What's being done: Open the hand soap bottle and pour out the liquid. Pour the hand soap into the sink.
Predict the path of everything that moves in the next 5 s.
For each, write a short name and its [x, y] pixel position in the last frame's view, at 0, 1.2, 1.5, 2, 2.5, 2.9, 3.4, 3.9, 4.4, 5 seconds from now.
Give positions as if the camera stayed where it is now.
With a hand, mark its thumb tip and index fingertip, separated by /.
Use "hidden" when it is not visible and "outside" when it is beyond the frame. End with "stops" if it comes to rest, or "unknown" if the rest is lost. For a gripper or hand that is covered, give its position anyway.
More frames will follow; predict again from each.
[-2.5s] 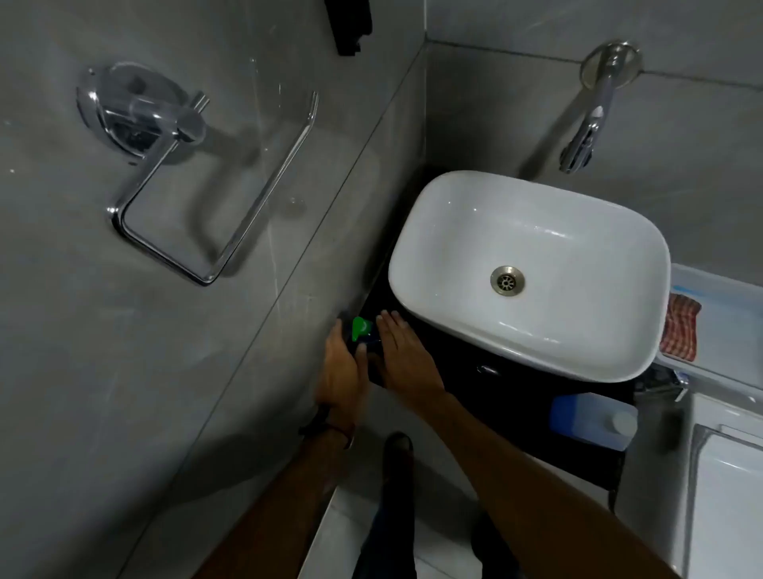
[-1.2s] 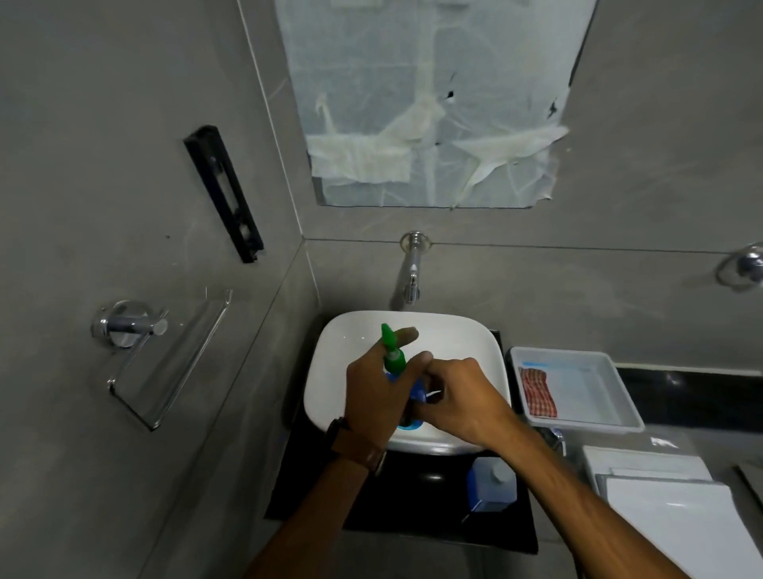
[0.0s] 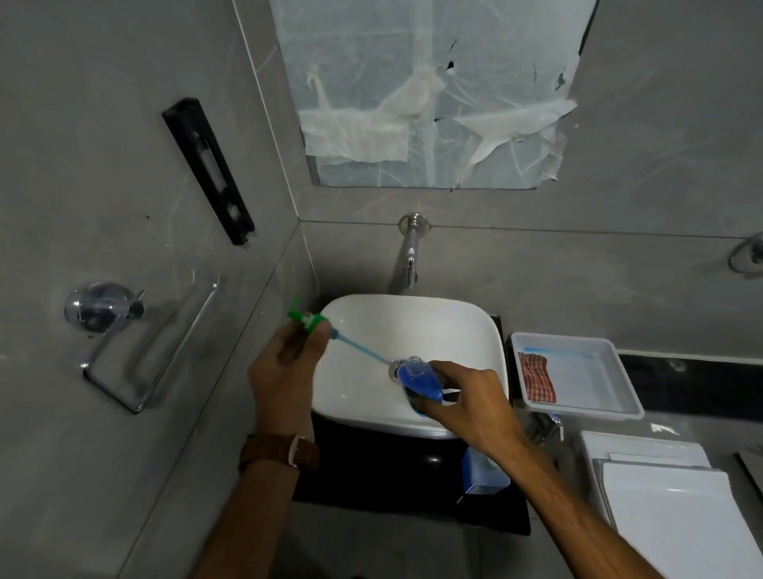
small blue hand soap bottle: [420, 381] [367, 462] [342, 460] stops
green pump head with tube: [315, 322] [340, 438] stops
translucent rectangular soap refill bottle: [484, 473] [484, 473] [484, 473] [484, 473] [484, 473] [489, 471] [510, 444] [560, 276] [552, 254] [545, 260]
small white screw cap: [494, 460] [494, 460] [494, 460] [494, 460] [494, 460] [498, 461] [521, 425] [587, 195] [591, 147] [582, 162]
left hand: [326, 328]/[315, 320] [333, 452]/[333, 455] [317, 465]/[320, 455] [318, 485]/[315, 474] [430, 511]/[424, 488] [482, 493]/[472, 446] [512, 469]/[497, 413] [552, 220]/[548, 179] [671, 148]/[638, 91] [589, 176]/[580, 135]
right hand: [413, 396]/[418, 370] [361, 482]/[361, 449] [339, 478]/[338, 448] [353, 491]/[362, 446] [503, 529]/[497, 509] [496, 504]/[496, 453] [504, 473]/[516, 415] [568, 296]/[581, 231] [560, 265]/[577, 208] [549, 278]/[575, 217]

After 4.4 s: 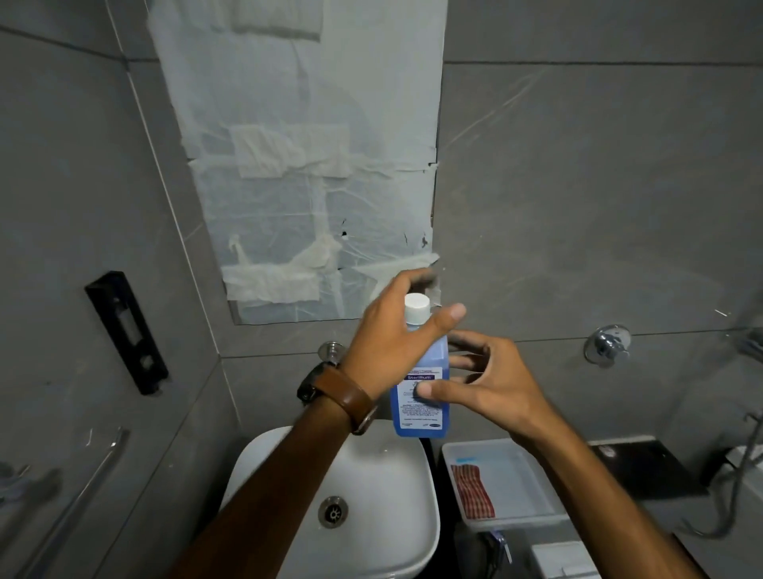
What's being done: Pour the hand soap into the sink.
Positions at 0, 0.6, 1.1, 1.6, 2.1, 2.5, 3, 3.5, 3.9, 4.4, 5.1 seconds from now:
small blue hand soap bottle: outside outside outside outside outside outside outside [332, 534] [348, 513] [348, 510] [347, 505]
translucent rectangular soap refill bottle: [421, 376] [420, 381] [434, 498] outside outside outside outside [400, 468] [404, 442] [400, 436] [407, 424]
small white screw cap: [416, 307] [416, 315] [365, 494] outside outside outside stops
left hand: [460, 307]/[440, 271] [422, 323]/[415, 296] [377, 503]/[366, 482] outside outside outside outside [343, 542]/[334, 494] [354, 517]/[343, 468] [354, 508]/[342, 464] [353, 505]/[341, 461]
right hand: [423, 386]/[431, 340] [420, 397]/[436, 345] [434, 527]/[445, 468] outside outside outside outside [405, 507]/[402, 443] [406, 476]/[405, 419] [400, 465]/[400, 416] [405, 458]/[404, 407]

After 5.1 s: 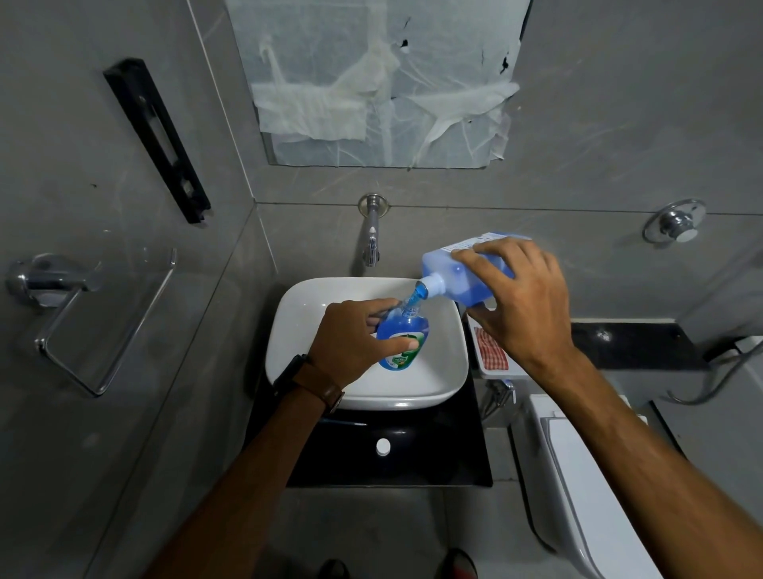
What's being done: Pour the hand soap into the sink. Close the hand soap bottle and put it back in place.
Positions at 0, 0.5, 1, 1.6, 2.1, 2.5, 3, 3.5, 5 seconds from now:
small blue hand soap bottle: [402, 338] [399, 334] [398, 333] [397, 333] [391, 339] [350, 401] [329, 440] [330, 443] [361, 431]
green pump head with tube: [310, 417] [310, 417] [310, 417] [310, 417] [310, 417] [310, 417] [310, 417] [310, 417] [287, 381]
translucent rectangular soap refill bottle: [470, 271] [467, 267] [466, 263] [463, 267] [450, 299] [447, 392] [449, 434] [452, 433] [447, 443]
left hand: [411, 337]/[396, 301] [407, 333]/[393, 297] [408, 334]/[394, 298] [409, 336]/[395, 299] [403, 348]/[393, 314] [363, 417]/[355, 384] [336, 463]/[333, 429] [340, 463]/[331, 432] [294, 384]/[284, 381]
right hand: [465, 302]/[471, 252] [465, 295]/[471, 246] [464, 289]/[469, 243] [462, 293]/[462, 247] [457, 329]/[456, 275] [443, 418]/[457, 366] [455, 464]/[459, 421] [450, 466]/[463, 408] [353, 453]/[355, 423]

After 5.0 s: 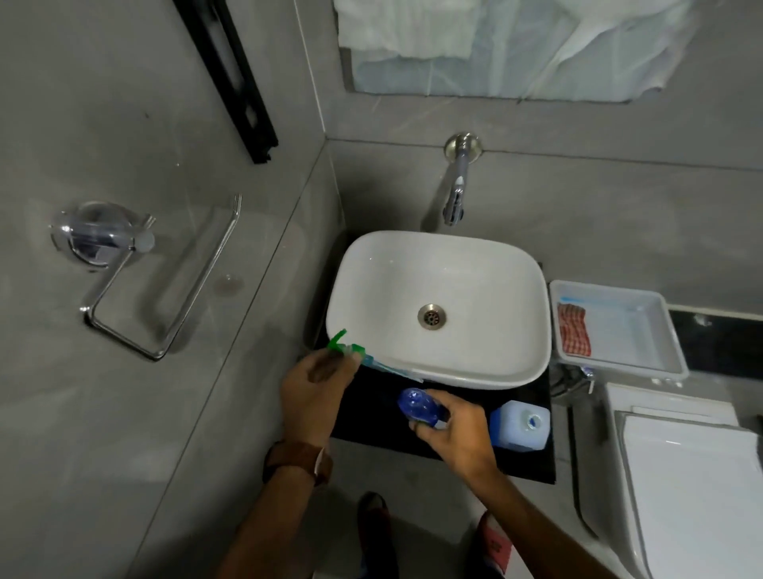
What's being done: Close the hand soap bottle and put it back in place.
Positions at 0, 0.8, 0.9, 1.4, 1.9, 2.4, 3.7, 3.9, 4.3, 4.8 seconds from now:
small blue hand soap bottle: [422, 407] [489, 352] [489, 350] [481, 346] [477, 356] [474, 351] [449, 345] [451, 341] [441, 340] [401, 365]
green pump head with tube: [351, 350] [448, 295] [453, 298] [486, 315] [489, 314] [484, 305] [446, 301] [448, 296] [434, 306] [382, 340]
left hand: [358, 356]/[347, 350] [446, 311]/[440, 286] [453, 315]/[445, 288] [476, 333]/[475, 298] [484, 339]/[474, 297] [469, 325]/[477, 293] [454, 329]/[444, 293] [440, 316]/[444, 279] [444, 321]/[430, 277] [385, 355]/[382, 322]
right hand: [411, 429]/[416, 397] [476, 371]/[487, 341] [475, 367]/[488, 337] [465, 356]/[481, 318] [461, 368]/[477, 332] [459, 364]/[477, 323] [435, 359]/[448, 320] [436, 356]/[449, 316] [426, 357]/[438, 321] [392, 386]/[394, 346]

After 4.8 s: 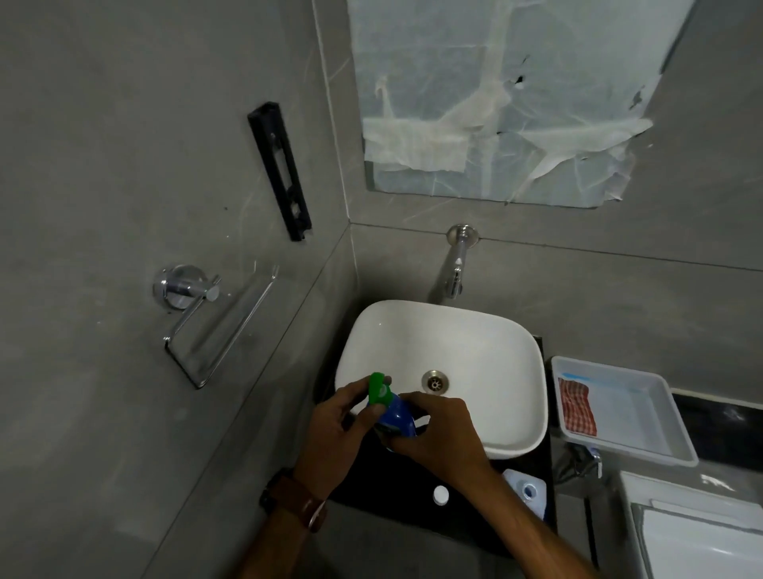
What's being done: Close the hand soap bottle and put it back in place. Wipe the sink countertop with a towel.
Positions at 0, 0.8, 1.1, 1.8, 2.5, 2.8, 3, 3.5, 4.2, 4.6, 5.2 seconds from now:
small blue hand soap bottle: [396, 418] [331, 446] [322, 449] stops
green pump head with tube: [379, 389] [316, 431] [307, 434] stops
translucent rectangular soap refill bottle: [525, 494] [525, 494] [525, 494] [525, 494] [524, 503] [548, 470] [554, 415] [547, 374] [538, 361] [541, 355] [551, 358]
small white screw cap: [441, 494] [441, 494] [441, 494] [441, 494] [467, 494] [525, 435] [549, 373] [565, 310] [558, 297] [562, 290] [569, 292]
left hand: [381, 405]/[381, 376] [320, 469]/[313, 449] [315, 473]/[312, 451] [411, 512]/[409, 493] [473, 512]/[472, 493] [531, 451]/[531, 429] [557, 391]/[558, 365] [584, 333]/[565, 297] [557, 307]/[568, 275] [565, 305]/[563, 264] [565, 297]/[576, 276]
right hand: [386, 437]/[391, 401] [319, 458]/[319, 433] [320, 461]/[316, 435] [467, 561]/[462, 558] [516, 529]/[534, 490] [529, 494]/[558, 445] [541, 434]/[571, 384] [538, 382]/[574, 331] [529, 372]/[565, 319] [532, 366]/[565, 315] [540, 373]/[572, 315]

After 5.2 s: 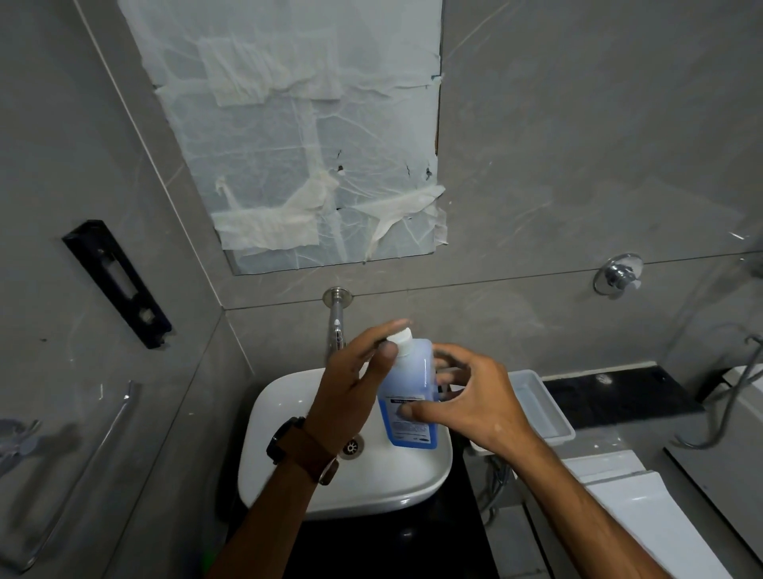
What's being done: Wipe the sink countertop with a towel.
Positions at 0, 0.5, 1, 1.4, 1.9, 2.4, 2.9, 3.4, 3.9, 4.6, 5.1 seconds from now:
translucent rectangular soap refill bottle: [409, 393] [413, 401] [412, 407] [413, 408] [415, 408] [427, 437] [453, 533] [447, 535] [488, 517] [532, 380] [529, 377]
small white screw cap: [399, 335] [398, 350] [400, 353] [404, 355] [403, 355] [419, 394] [451, 523] [449, 527] [491, 508] [534, 370] [531, 367]
left hand: [393, 342]/[403, 320] [409, 363]/[400, 337] [409, 363]/[405, 341] [398, 371]/[389, 343] [398, 367]/[401, 342] [414, 404]/[417, 382] [447, 563]/[436, 512] [435, 566]/[424, 525] [475, 531]/[468, 499] [529, 388]/[522, 375] [525, 386]/[519, 374]
right hand: [402, 410]/[420, 350] [405, 420]/[422, 359] [403, 421]/[423, 362] [407, 425]/[426, 364] [410, 428]/[426, 366] [423, 459]/[438, 395] [459, 569]/[465, 509] [452, 570]/[463, 510] [494, 545]/[490, 518] [540, 394]/[537, 388] [535, 388]/[534, 377]

